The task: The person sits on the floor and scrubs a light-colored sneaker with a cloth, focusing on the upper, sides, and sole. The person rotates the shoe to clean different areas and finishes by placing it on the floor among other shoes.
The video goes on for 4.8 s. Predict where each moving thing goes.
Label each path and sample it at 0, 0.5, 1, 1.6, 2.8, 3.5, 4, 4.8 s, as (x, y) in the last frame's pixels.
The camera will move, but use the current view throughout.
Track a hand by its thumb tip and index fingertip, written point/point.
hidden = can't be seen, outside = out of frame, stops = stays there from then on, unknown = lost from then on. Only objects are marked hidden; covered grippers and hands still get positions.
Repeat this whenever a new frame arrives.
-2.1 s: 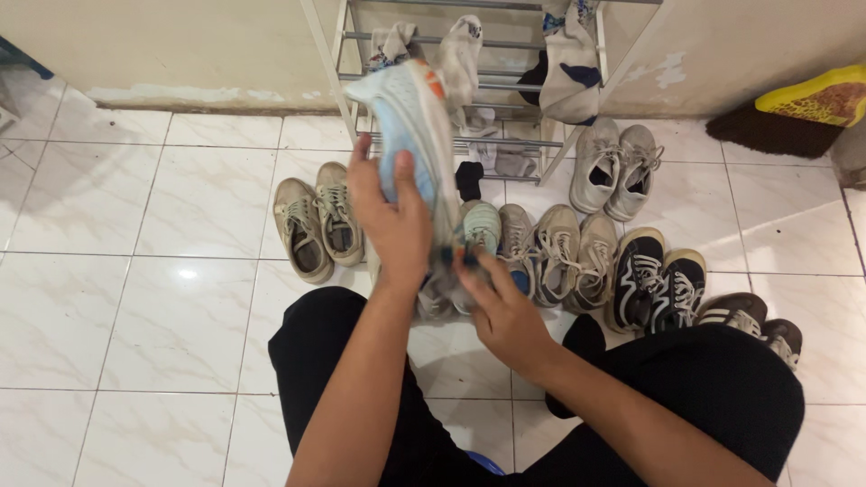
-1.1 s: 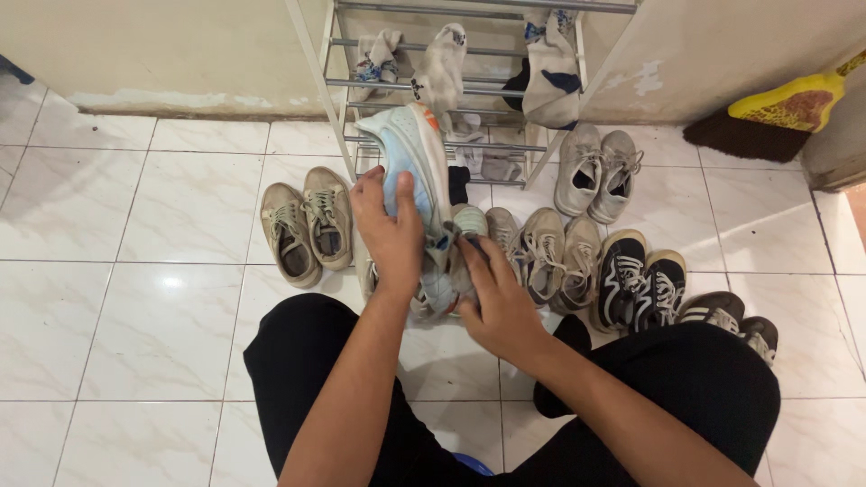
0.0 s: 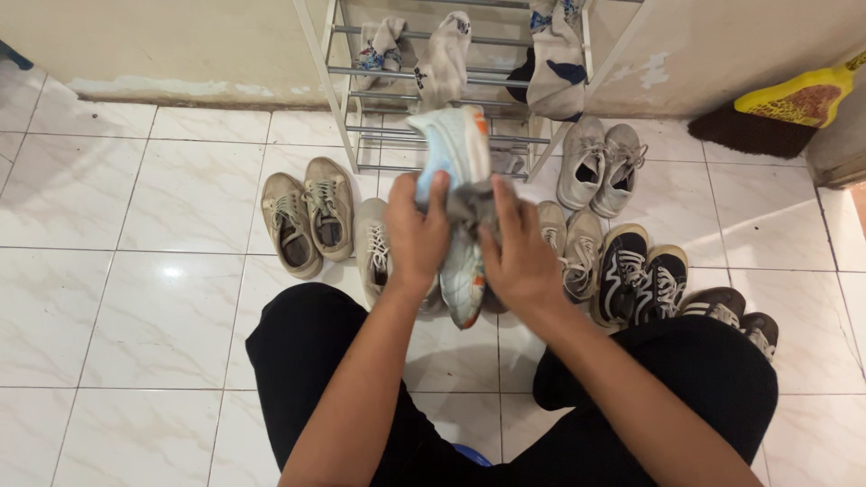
light blue sneaker with multicolored sole: (457, 214) (430, 190) (453, 202) (461, 203) (413, 180) (423, 193) (425, 178) (497, 217)
gray cleaning cloth: (474, 207) (446, 279) (485, 218) (484, 208) (443, 276) (502, 215) (451, 263) (547, 197)
left hand: (443, 180)/(430, 191) (404, 161)/(397, 175) (438, 179)/(422, 181) (447, 184)/(429, 183) (388, 157)/(373, 161) (395, 161)/(379, 162) (407, 156)/(391, 159) (489, 203)/(484, 194)
right hand: (484, 235)/(501, 182) (459, 300)/(450, 260) (475, 243)/(477, 193) (483, 221)/(492, 171) (455, 290)/(446, 253) (488, 230)/(506, 202) (459, 287)/(454, 263) (515, 207)/(540, 167)

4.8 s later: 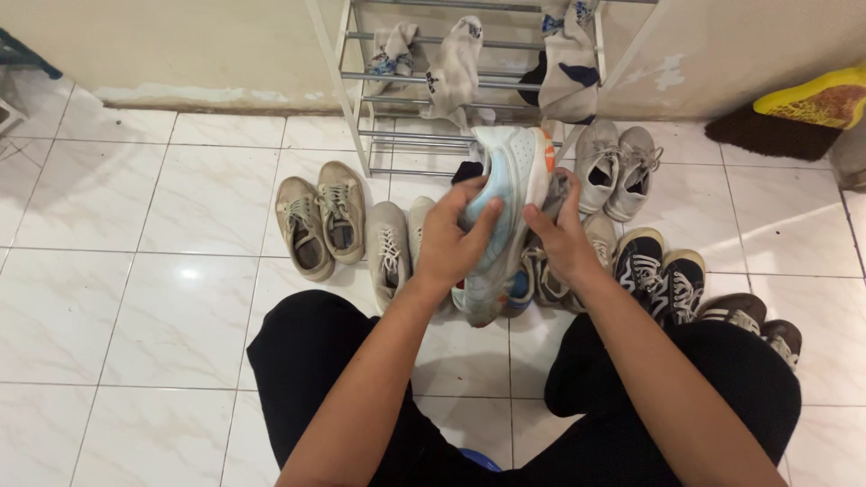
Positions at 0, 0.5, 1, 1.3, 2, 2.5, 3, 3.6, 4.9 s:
light blue sneaker with multicolored sole: (505, 219) (501, 248) (477, 245) (471, 245) (476, 241) (473, 261) (480, 256) (481, 268) (472, 257)
gray cleaning cloth: (555, 200) (545, 218) (526, 198) (493, 211) (535, 187) (484, 223) (511, 212) (496, 224) (507, 218)
left hand: (496, 205)/(492, 196) (502, 227)/(484, 211) (489, 226)/(468, 207) (450, 200)/(454, 188) (515, 236)/(495, 220) (434, 193)/(449, 211) (494, 217)/(500, 216) (440, 206)/(465, 216) (473, 227)/(471, 217)
right hand: (523, 210)/(548, 170) (513, 232)/(535, 176) (517, 213)/(563, 161) (493, 239)/(495, 204) (523, 194)/(527, 188) (481, 255)/(489, 206) (523, 212)/(518, 174) (489, 257)/(496, 207) (508, 245)/(515, 208)

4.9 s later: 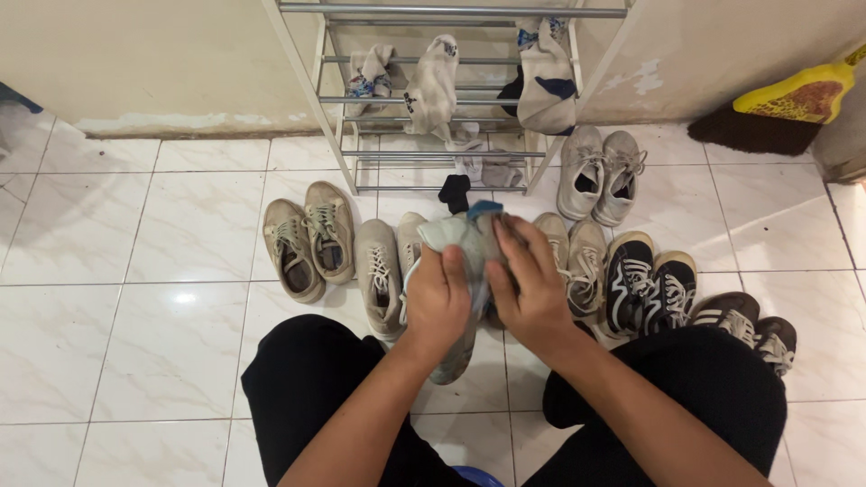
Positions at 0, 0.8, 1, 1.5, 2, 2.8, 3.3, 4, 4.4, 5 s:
light blue sneaker with multicolored sole: (456, 277) (454, 287) (457, 278) (434, 285) (460, 290) (453, 286) (473, 272) (452, 293) (459, 278) (448, 299)
gray cleaning cloth: (489, 237) (483, 218) (487, 213) (447, 251) (493, 198) (466, 252) (499, 217) (465, 245) (505, 228) (470, 240)
left hand: (455, 248)/(454, 236) (467, 253)/(470, 241) (478, 260)/(473, 246) (380, 216)/(405, 232) (479, 250)/(474, 256) (428, 224)/(442, 228) (490, 264)/(485, 263) (431, 225)/(439, 240) (499, 272)/(490, 263) (446, 229)/(445, 247)
right hand: (491, 264)/(496, 226) (495, 220)/(494, 201) (504, 216)/(500, 195) (450, 300)/(454, 247) (501, 209)/(495, 192) (470, 272)/(474, 230) (518, 213)/(504, 199) (470, 276)/(466, 240) (510, 216)/(498, 194) (470, 279)/(483, 232)

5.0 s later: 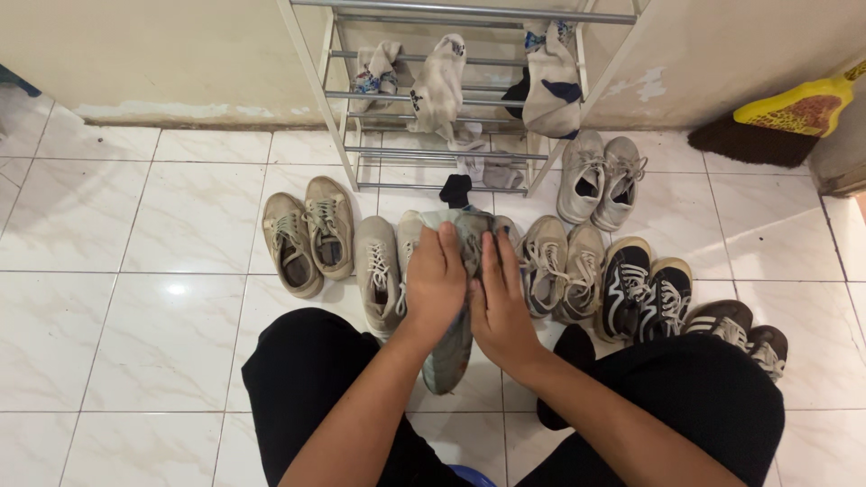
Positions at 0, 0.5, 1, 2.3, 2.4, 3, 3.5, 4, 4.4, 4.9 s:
light blue sneaker with multicolored sole: (451, 298) (449, 276) (456, 287) (471, 308) (468, 308) (438, 282) (448, 294) (454, 300) (454, 304) (442, 305)
gray cleaning cloth: (475, 239) (498, 249) (477, 258) (495, 232) (487, 235) (504, 253) (494, 239) (498, 237) (493, 233) (467, 240)
left hand: (451, 228)/(448, 246) (475, 248)/(468, 247) (439, 224)/(439, 246) (468, 238)/(469, 250) (461, 232)/(459, 250) (501, 271)/(478, 272) (472, 242)/(467, 252) (475, 236)/(468, 249) (469, 238)/(462, 261) (446, 225)/(442, 250)
right hand: (474, 279)/(488, 232) (518, 217)/(506, 209) (476, 272)/(479, 245) (487, 250)/(501, 213) (485, 255)/(498, 216) (513, 234)/(501, 225) (498, 248)/(500, 224) (497, 259)/(506, 230) (498, 236)/(498, 213) (468, 273)/(478, 225)

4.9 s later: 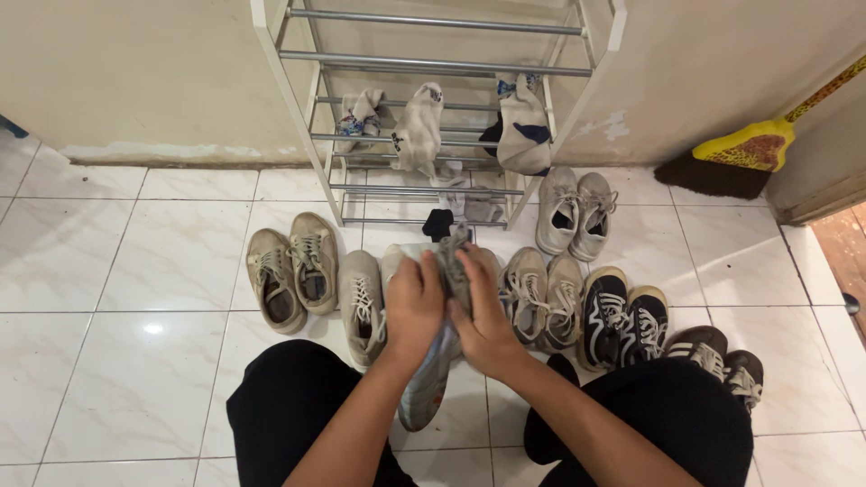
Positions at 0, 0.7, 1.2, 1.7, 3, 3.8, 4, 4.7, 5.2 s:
light blue sneaker with multicolored sole: (430, 331) (422, 303) (444, 300) (435, 299) (427, 325) (443, 325) (440, 327) (406, 292) (430, 316)
gray cleaning cloth: (453, 268) (462, 259) (488, 261) (486, 280) (438, 268) (467, 259) (462, 264) (462, 300) (454, 302)
left hand: (432, 253)/(429, 278) (441, 265)/(431, 279) (468, 296)/(464, 285) (462, 294)/(458, 281) (393, 252)/(409, 274) (416, 262)/(428, 280) (414, 265)/(431, 272) (349, 241)/(372, 258) (381, 254)/(403, 271)
right hand: (455, 300)/(464, 253) (464, 283)/(472, 250) (484, 257)/(482, 239) (482, 294)/(494, 263) (453, 322)/(428, 288) (464, 283)/(473, 238) (458, 280)/(470, 249) (464, 321)/(466, 279) (458, 330)/(454, 288)

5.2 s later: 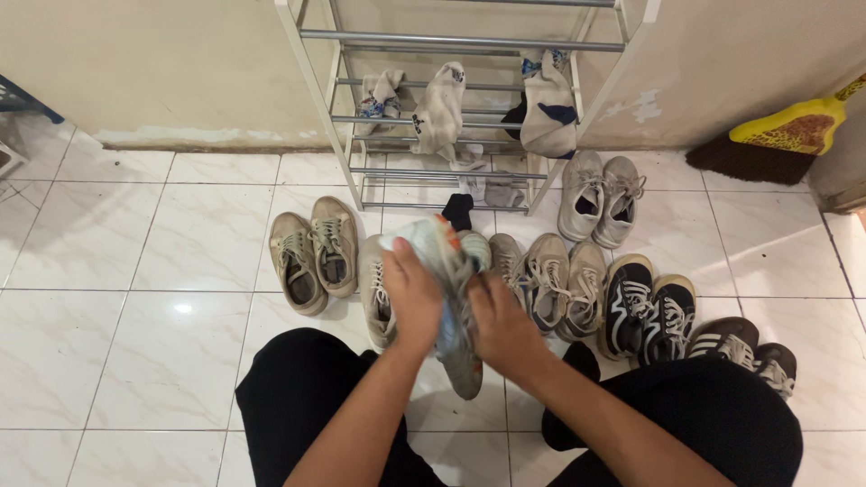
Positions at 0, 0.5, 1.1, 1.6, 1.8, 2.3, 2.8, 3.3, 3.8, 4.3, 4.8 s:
light blue sneaker with multicolored sole: (447, 304) (426, 291) (475, 314) (453, 283) (457, 293) (477, 307) (481, 312) (446, 278) (467, 315) stops
gray cleaning cloth: (471, 291) (500, 291) (515, 271) (503, 287) (496, 260) (501, 241) (504, 249) (476, 273) (509, 249) (515, 239) (509, 243)
left hand: (399, 240)/(421, 259) (368, 226)/(398, 245) (430, 245)/(423, 244) (426, 240)/(409, 223) (448, 247)/(424, 228) (480, 263)/(454, 234) (480, 265)/(457, 238) (423, 230)/(404, 214) (481, 275)/(456, 239) (476, 282)/(449, 240) (480, 291)/(452, 245)
right hand: (475, 319)/(472, 277) (494, 301)/(498, 272) (484, 276)/(505, 249) (502, 273)/(504, 257) (524, 257)/(521, 234) (489, 265)/(506, 221) (520, 260)/(521, 221) (490, 298)/(486, 255) (511, 256)/(515, 214) (510, 258)/(512, 222) (488, 280)/(487, 246)

